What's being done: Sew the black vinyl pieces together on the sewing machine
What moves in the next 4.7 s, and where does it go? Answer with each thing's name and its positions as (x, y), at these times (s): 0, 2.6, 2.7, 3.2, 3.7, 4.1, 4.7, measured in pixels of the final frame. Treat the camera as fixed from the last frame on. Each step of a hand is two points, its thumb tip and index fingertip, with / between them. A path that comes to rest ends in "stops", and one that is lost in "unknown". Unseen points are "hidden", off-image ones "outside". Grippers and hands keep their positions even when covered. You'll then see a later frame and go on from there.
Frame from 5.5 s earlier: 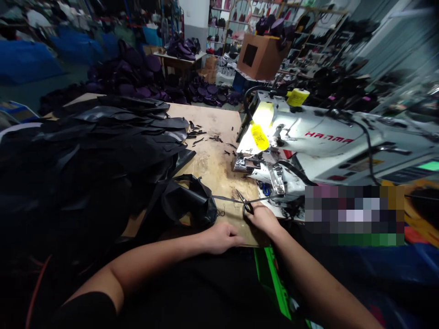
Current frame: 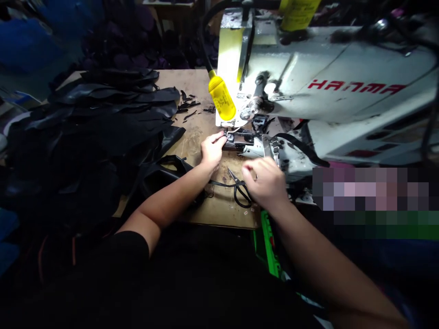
black binding tape: (221, 184) (221, 184) (221, 184) (221, 184) (234, 186) (229, 186) (236, 166)
metal binder attachment plate: (272, 150) (272, 150) (272, 150) (272, 150) (269, 159) (255, 153) (244, 151)
left hand: (225, 138)/(226, 132) (179, 164)/(189, 162) unknown

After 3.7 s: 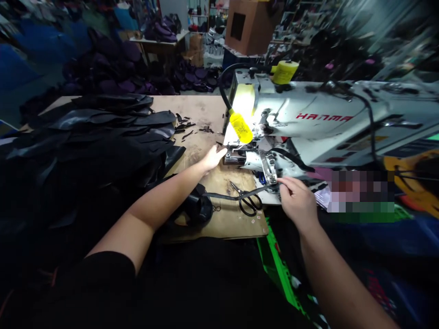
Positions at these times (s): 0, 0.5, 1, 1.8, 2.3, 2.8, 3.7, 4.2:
sewn black vinyl piece: (193, 208) (193, 208) (193, 208) (193, 208) (193, 208) (188, 194) (188, 196) (194, 186)
black binding tape: (237, 196) (232, 197) (236, 178) (220, 156) (225, 157) (232, 158) (217, 163) (250, 153)
metal binder attachment plate: (269, 168) (258, 165) (248, 164) (241, 156) (236, 152) stops
left hand: (227, 147)/(229, 147) (223, 169)/(230, 168) (240, 184)/(242, 176) (202, 156)/(214, 154) (202, 158)/(210, 158) (213, 160)/(218, 161) (202, 172)/(208, 174) (218, 156)/(213, 161)
right hand: (282, 184)/(275, 179) (262, 183)/(254, 178) (245, 177)/(243, 171) (229, 154)/(234, 155) (264, 152)/(265, 155) (306, 168)/(306, 169) (268, 151)/(271, 158) (288, 174)/(290, 183)

